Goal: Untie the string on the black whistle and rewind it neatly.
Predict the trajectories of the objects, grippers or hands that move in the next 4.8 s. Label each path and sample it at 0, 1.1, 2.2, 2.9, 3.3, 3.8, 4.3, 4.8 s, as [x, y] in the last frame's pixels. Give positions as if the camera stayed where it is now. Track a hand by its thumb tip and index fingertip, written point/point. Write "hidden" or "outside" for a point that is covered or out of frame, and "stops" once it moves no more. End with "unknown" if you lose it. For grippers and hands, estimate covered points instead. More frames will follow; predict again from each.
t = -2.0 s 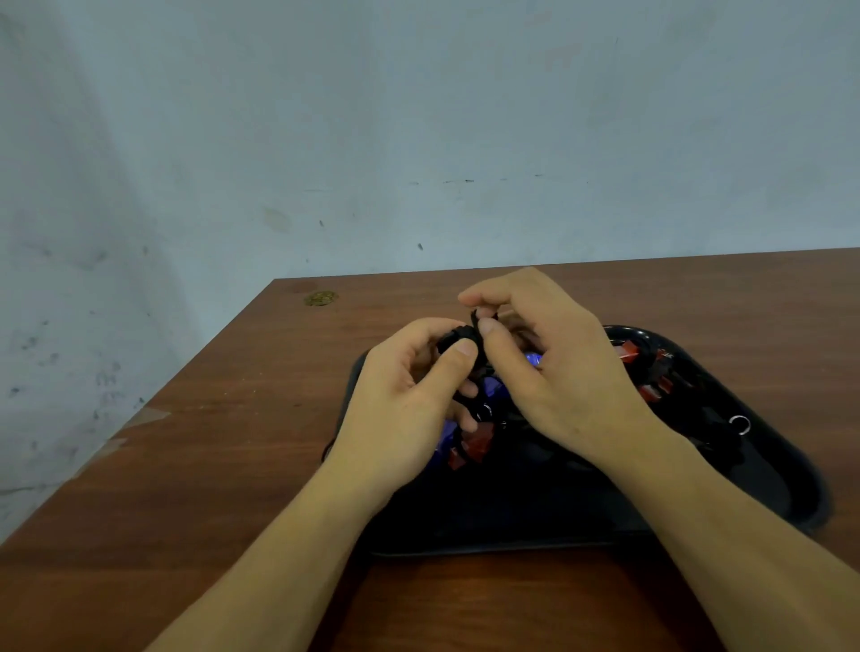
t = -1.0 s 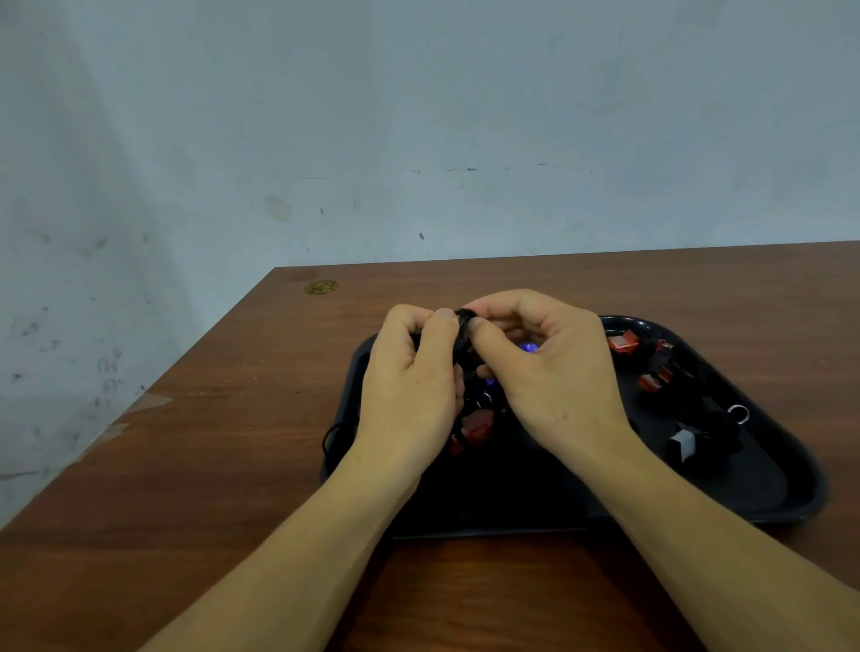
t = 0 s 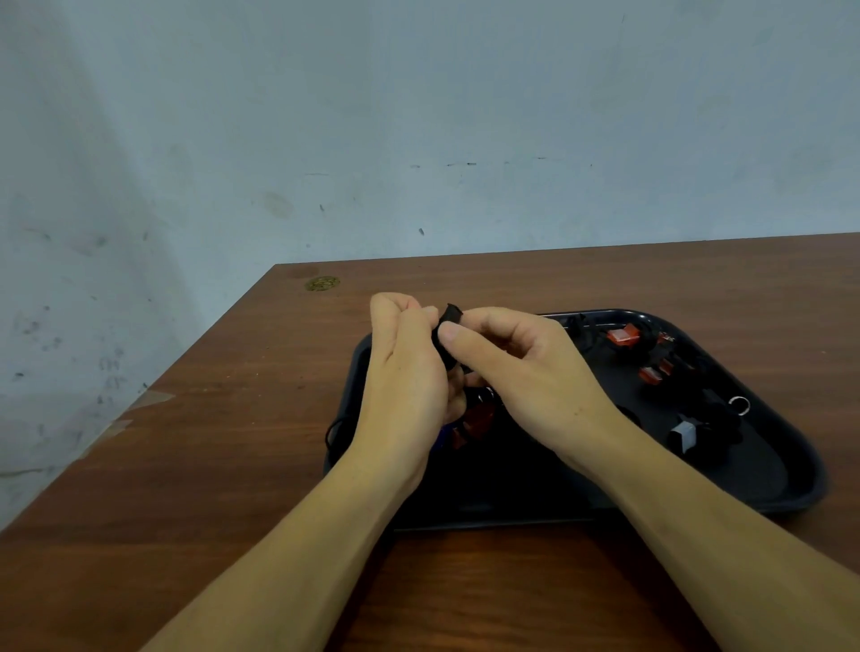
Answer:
black whistle with black cord: [447, 336] [484, 332] [485, 322] [504, 338] [548, 337] [717, 317] [668, 409] [623, 389]
left hand: [425, 315]/[432, 322] [451, 320]/[467, 324] [497, 343]/[489, 302] [515, 339]/[499, 326] [552, 332]/[537, 312] [580, 320]/[588, 324] [589, 375]/[577, 394] [560, 355]/[548, 382]
right hand: [447, 331]/[437, 351] [497, 310]/[481, 296] [502, 307]/[489, 313] [513, 316]/[509, 327] [547, 305]/[548, 314] [695, 280]/[684, 271] [617, 371]/[633, 384] [601, 357]/[607, 366]

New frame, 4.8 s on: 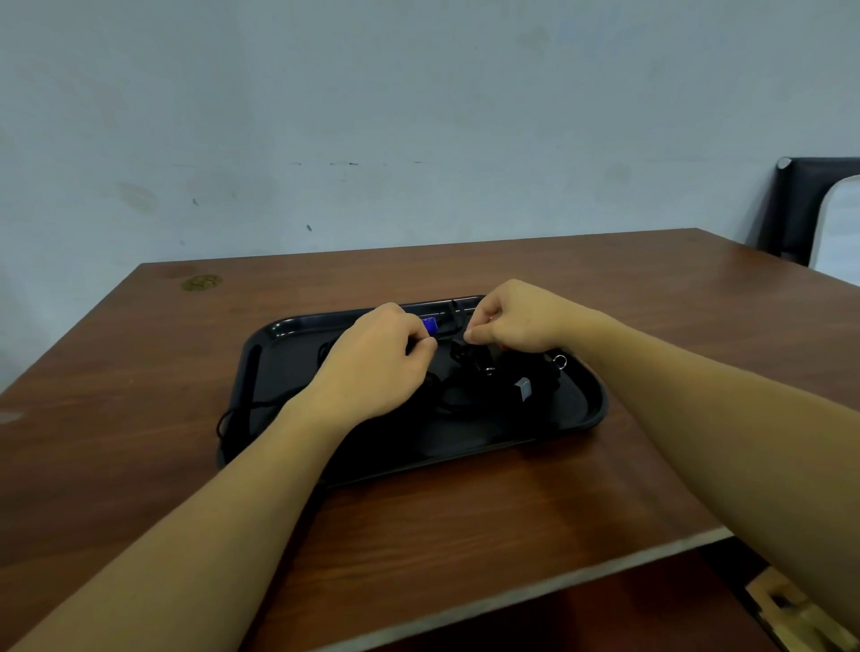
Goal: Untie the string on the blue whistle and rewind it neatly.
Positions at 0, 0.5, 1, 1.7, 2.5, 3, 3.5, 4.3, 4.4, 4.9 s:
black whistle with black cord: [474, 356] [456, 355] stops
blue whistle with black cord: [429, 325] [413, 328] [403, 288] [301, 225] [369, 306] [367, 260] [388, 312] [357, 280] [348, 290] [406, 317]
left hand: [428, 334]/[422, 358] [355, 306]/[380, 307] [406, 294]/[401, 282] [309, 239]/[340, 253] [354, 308]/[361, 310] [345, 279]/[349, 292] [381, 320]/[360, 334] [345, 297]/[337, 323] [338, 301]/[326, 323] [390, 331]/[377, 352]
right hand: [465, 335]/[470, 341] [424, 315]/[413, 311] [400, 305]/[396, 289] [365, 291]/[351, 311] [405, 268]/[402, 280] [386, 294]/[378, 322] [386, 274]/[400, 304] [372, 314]/[362, 342] [375, 317]/[365, 339] [394, 283]/[425, 317]

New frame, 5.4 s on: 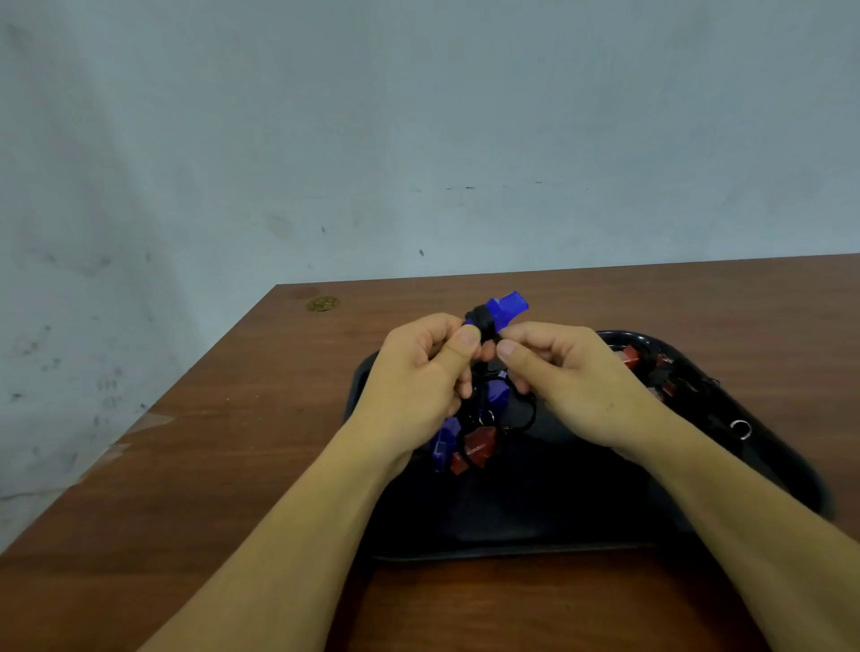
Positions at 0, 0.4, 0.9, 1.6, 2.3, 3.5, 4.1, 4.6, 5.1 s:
blue whistle with black cord: [493, 316] [478, 347] [543, 362] [478, 317] [532, 368] [538, 338] [541, 345] [546, 346] [539, 340]
left hand: [470, 332]/[487, 365] [461, 343]/[445, 359] [501, 363]/[502, 389] [455, 330]/[454, 359] [511, 370]/[491, 381] [521, 345]/[522, 323] [523, 349]/[527, 330] [538, 353]/[557, 325] [527, 349]/[538, 336]
right hand: [500, 342]/[486, 369] [494, 343]/[494, 363] [538, 309]/[564, 356] [496, 355]/[487, 374] [532, 318]/[555, 350] [542, 299]/[553, 322] [543, 297]/[538, 326] [560, 295]/[540, 328] [550, 292]/[525, 322]

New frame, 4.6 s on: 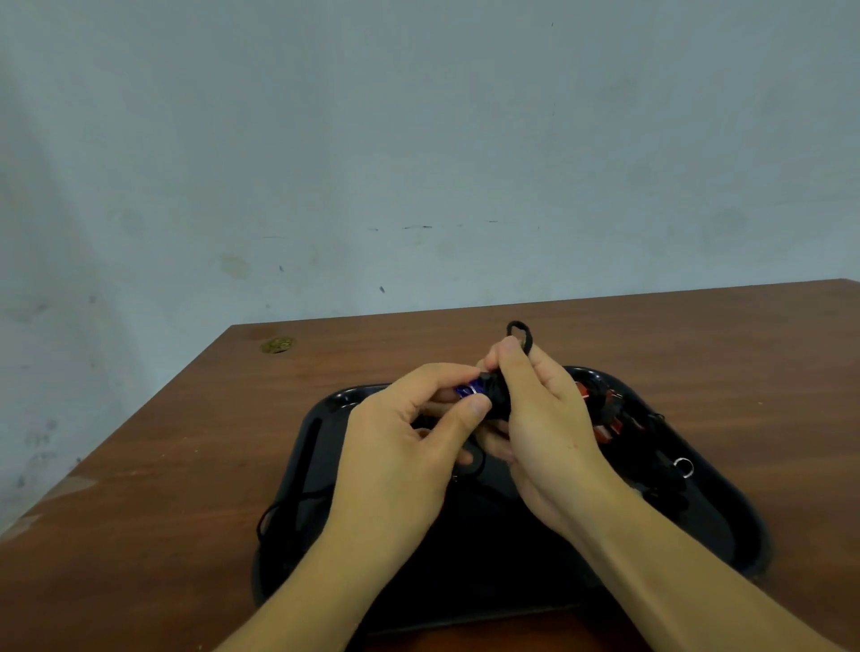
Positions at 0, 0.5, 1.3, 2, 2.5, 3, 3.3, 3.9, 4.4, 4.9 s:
blue whistle with black cord: [486, 391] [480, 385] [472, 393] [477, 398] [482, 414] [496, 420] [476, 384] [496, 427] [466, 368] [434, 347]
left hand: [478, 399]/[494, 372] [469, 395]/[477, 382] [485, 413]/[455, 427] [465, 384]/[453, 416] [472, 415]/[465, 461] [481, 436]/[432, 457] [455, 403]/[463, 433] [491, 440]/[441, 457] [447, 388]/[462, 422] [416, 361]/[431, 398]
right hand: [500, 339]/[481, 373] [491, 336]/[465, 368] [472, 337]/[459, 377] [478, 324]/[468, 374] [472, 339]/[447, 384] [464, 357]/[444, 393] [454, 372]/[460, 391] [458, 342]/[487, 385] [472, 370]/[478, 383] [464, 345]/[455, 348]

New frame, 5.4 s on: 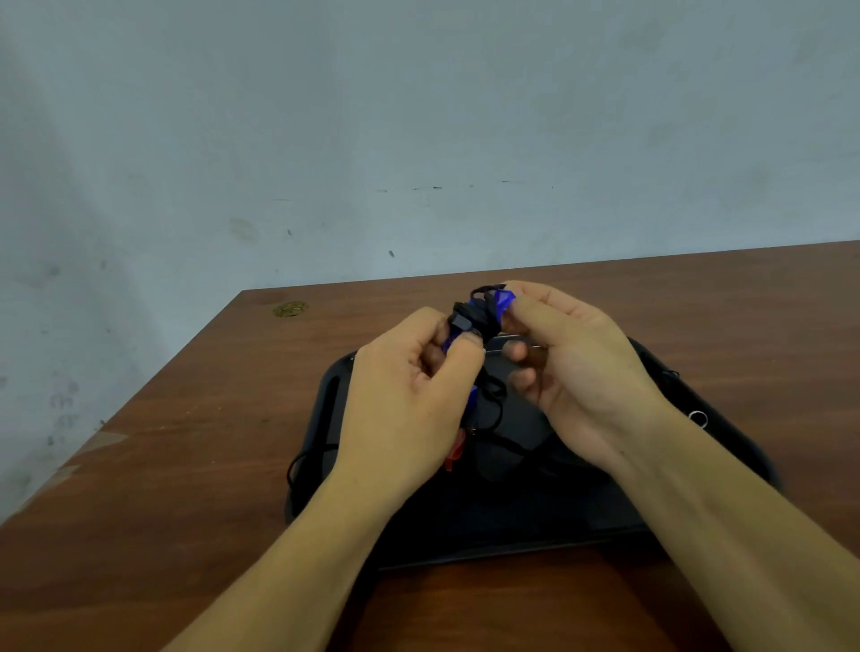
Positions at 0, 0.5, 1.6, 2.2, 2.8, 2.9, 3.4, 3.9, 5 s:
blue whistle with black cord: [480, 316] [498, 326] [509, 331] [453, 307] [449, 333] [453, 337] [459, 340] [475, 327] [443, 335]
left hand: [470, 332]/[447, 369] [490, 339]/[462, 377] [489, 353]/[503, 398] [446, 316]/[460, 353] [433, 320]/[457, 369] [416, 312]/[441, 311] [484, 331]/[477, 351] [470, 325]/[487, 360] [432, 324]/[457, 347]
right hand: [504, 298]/[493, 290] [513, 292]/[503, 296] [489, 336]/[480, 348] [494, 307]/[483, 304] [480, 334]/[473, 320] [481, 337]/[472, 324] [481, 328]/[473, 322] [487, 298]/[460, 317] [461, 320]/[431, 321]

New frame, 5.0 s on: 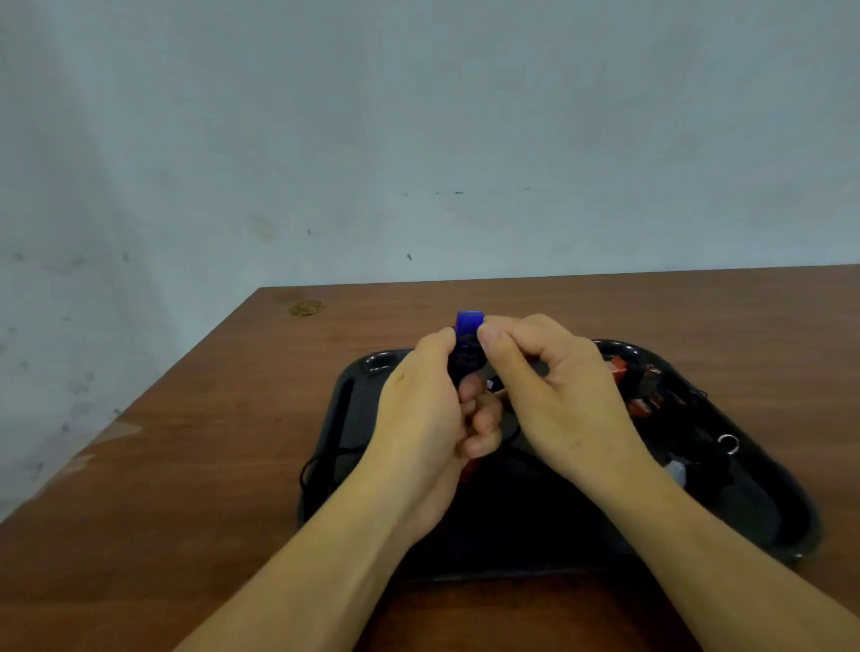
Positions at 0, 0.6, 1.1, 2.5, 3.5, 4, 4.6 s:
blue whistle with black cord: [468, 344] [462, 345] [463, 337] [467, 325] [478, 347] [486, 361] [487, 370]
left hand: [456, 332]/[481, 357] [449, 339]/[469, 349] [466, 344]/[483, 363] [456, 313]/[471, 368] [443, 322]/[462, 369] [458, 335]/[471, 377] [471, 351]/[463, 382]
right hand: [487, 329]/[456, 329] [484, 338]/[469, 326] [477, 331]/[457, 335] [474, 327]/[451, 317] [477, 342]/[458, 362] [491, 344]/[472, 344] [490, 344]/[476, 358]

